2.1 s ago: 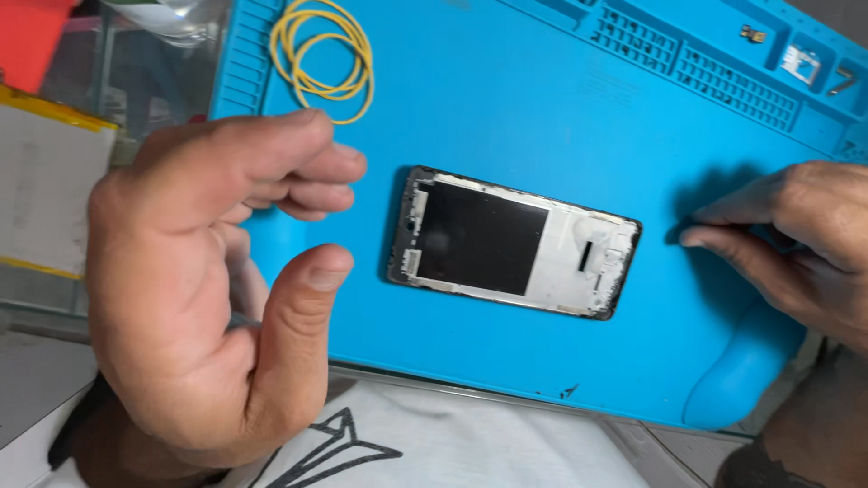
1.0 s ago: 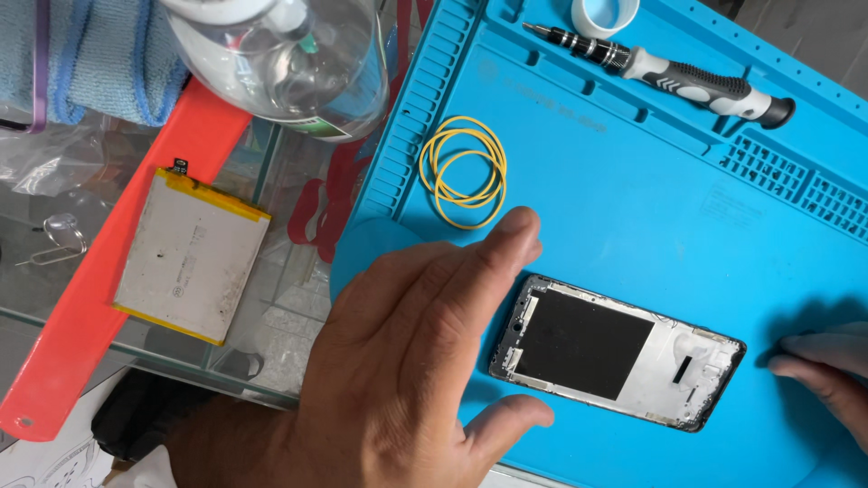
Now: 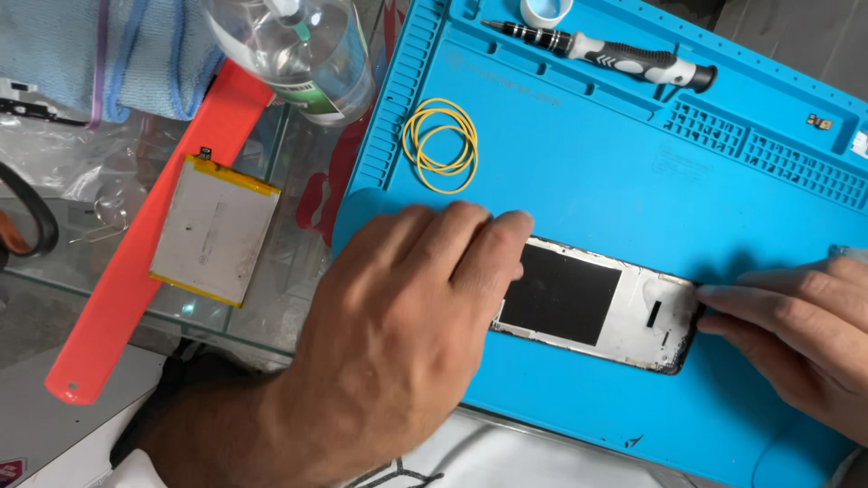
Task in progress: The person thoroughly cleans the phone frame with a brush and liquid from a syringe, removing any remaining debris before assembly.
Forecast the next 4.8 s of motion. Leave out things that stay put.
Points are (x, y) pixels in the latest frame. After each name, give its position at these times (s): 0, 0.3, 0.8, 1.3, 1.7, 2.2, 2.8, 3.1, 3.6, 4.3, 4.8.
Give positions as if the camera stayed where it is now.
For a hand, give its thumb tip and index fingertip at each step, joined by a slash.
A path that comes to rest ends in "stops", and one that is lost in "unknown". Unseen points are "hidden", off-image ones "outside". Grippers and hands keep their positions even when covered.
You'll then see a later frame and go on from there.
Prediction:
phone frame with black and silver plate: (591, 304) (596, 304) (592, 300) (590, 303) (590, 305) (579, 288) (578, 282) (578, 281) (577, 280) (594, 295) (594, 295)
left hand: (496, 256)/(518, 243) (461, 236)/(482, 262) (484, 218)/(491, 251) (501, 212)/(500, 252) (521, 221)/(513, 257) (486, 299)/(479, 304) (412, 361)/(435, 371) (449, 389)/(439, 373) (433, 374)/(435, 371) (467, 435)/(459, 403) (469, 453)/(465, 415)
right hand: (715, 338)/(709, 293) (694, 326)/(699, 275) (673, 302)/(679, 253) (673, 303)/(670, 252) (672, 303)/(670, 253) (671, 301)/(666, 251) (664, 302)/(661, 240) (662, 301)/(660, 238) (663, 299)/(660, 238) (633, 413)/(630, 373) (478, 464)/(488, 436)

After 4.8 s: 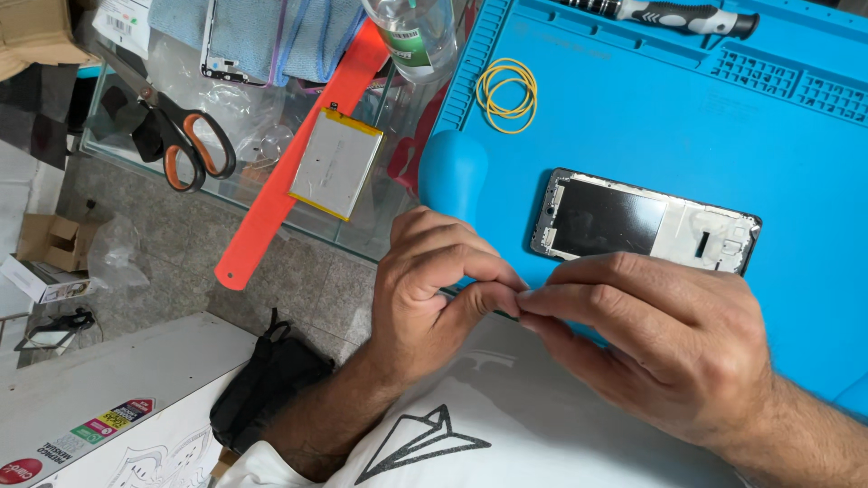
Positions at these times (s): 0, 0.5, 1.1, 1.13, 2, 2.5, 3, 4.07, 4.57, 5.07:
clear syringe with green needle hub: outside outside outside outside outside outside outside outside outside (376, 363)
left hand: (518, 303)/(518, 300) (531, 302)/(527, 300) (499, 296)/(514, 285) (499, 296)/(514, 285) (447, 313)/(471, 308) (424, 261)/(355, 198) (508, 27)/outside (498, 24)/outside (195, 40)/outside (239, 280)/(310, 210)
right hand: (526, 326)/(536, 304) (553, 297)/(554, 318) (548, 298)/(551, 304) (548, 297)/(553, 305) (634, 370)/(677, 388) (608, 245)/(598, 184) outside outside outside unknown

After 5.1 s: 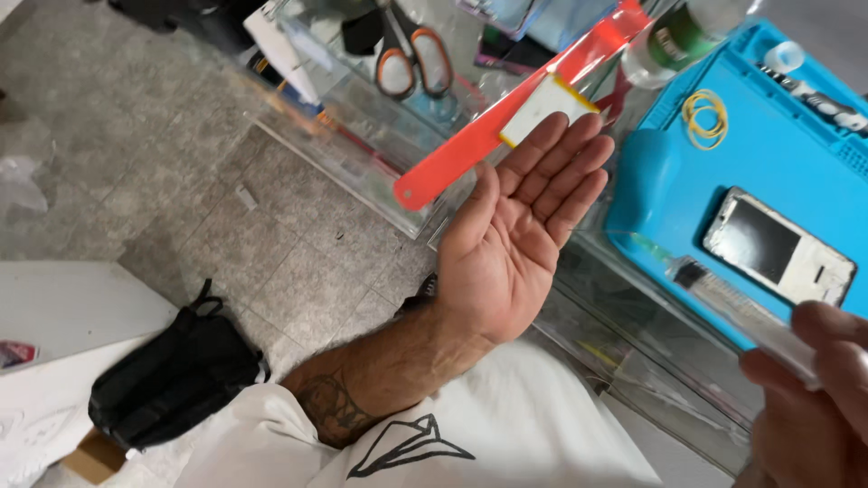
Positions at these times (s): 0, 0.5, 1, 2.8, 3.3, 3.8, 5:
clear syringe with green needle hub: (850, 215) outside (495, 481) outside outside outside hidden
left hand: (486, 170)/(565, 130) (426, 332)/(505, 282) (409, 289)/(500, 253) (470, 220)/(545, 218) (464, 219)/(541, 219) (431, 211)/(503, 186) outside/(418, 481)

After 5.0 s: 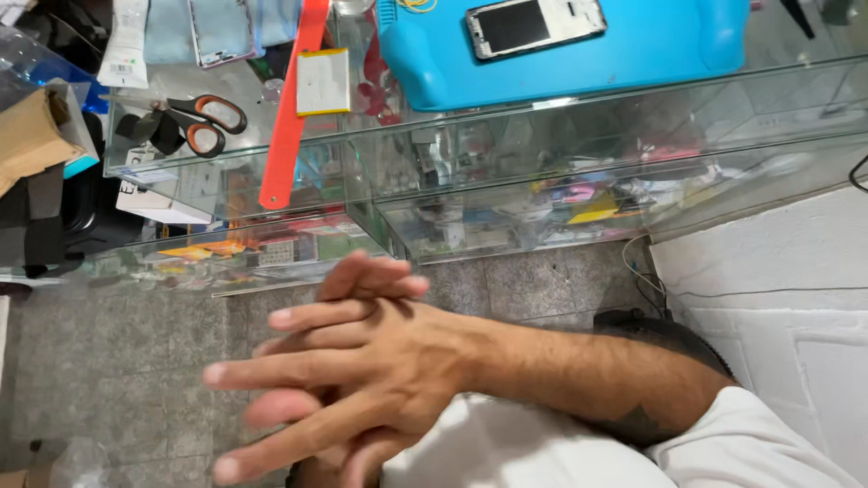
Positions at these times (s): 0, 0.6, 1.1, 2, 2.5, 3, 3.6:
left hand: (266, 455)/(326, 354) (460, 435)/(554, 334) outside/(548, 373) (355, 474)/(499, 342) outside/(478, 349) (334, 484)/(465, 337) (339, 476)/(452, 334)
right hand: outside/(257, 458) (782, 343)/(641, 280) outside (589, 421)/(567, 382) outside outside outside

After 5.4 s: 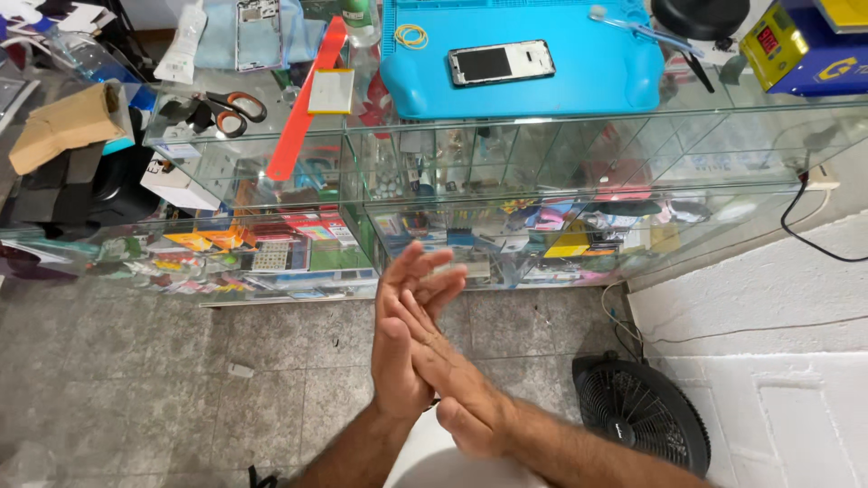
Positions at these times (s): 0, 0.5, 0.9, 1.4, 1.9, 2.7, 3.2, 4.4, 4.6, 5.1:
phone frame with black and silver plate: (500, 62) (500, 62) (500, 62) (500, 62) (500, 62) (489, 62) (484, 49) (494, 51) (497, 50) (504, 54)
left hand: (397, 331)/(415, 265) (374, 282)/(384, 321) (481, 306)/(483, 273) (473, 301)/(476, 308) (413, 381)/(391, 351) (477, 108)/(446, 16) (477, 112)/(450, 32) (486, 64)/(494, 61) (481, 62)/(485, 58) (488, 43)/(486, 42)
right hand: (445, 422)/(396, 333) (574, 261)/(457, 242) (505, 260)/(426, 233) (489, 286)/(456, 274) (573, 292)/(549, 285) (516, 63)/(517, 50) (511, 64)/(514, 51) (521, 32)/(522, 38) (521, 33)/(522, 39) (521, 74)/(520, 54)

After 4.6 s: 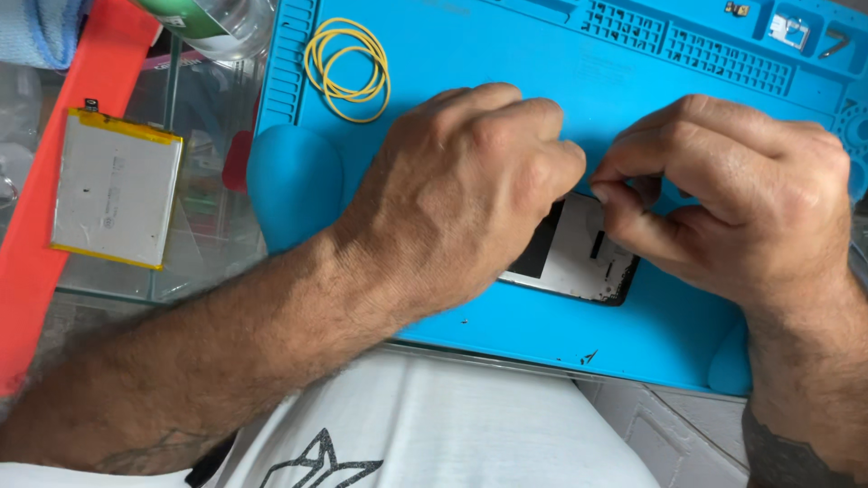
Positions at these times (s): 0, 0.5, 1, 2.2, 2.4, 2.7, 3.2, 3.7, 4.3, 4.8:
phone frame with black and silver plate: (542, 247) (554, 240) (548, 233) (541, 236) (518, 236) (530, 236) (533, 248) stops
left hand: (508, 177)/(513, 218) (538, 168)/(532, 186) (527, 133)/(529, 155) (403, 320)/(351, 277) (389, 258)/(375, 287) (429, 255)/(396, 261) (423, 226)/(395, 250) (403, 218)/(410, 262) (404, 222)/(410, 255) (403, 220)/(391, 233)
right hand: (618, 166)/(613, 189) (576, 222)/(595, 173) (576, 222)/(588, 176) (600, 217)/(600, 172) (561, 231)/(570, 178) (564, 210)/(565, 191) (554, 212)/(561, 200) (551, 217)/(558, 199) stops

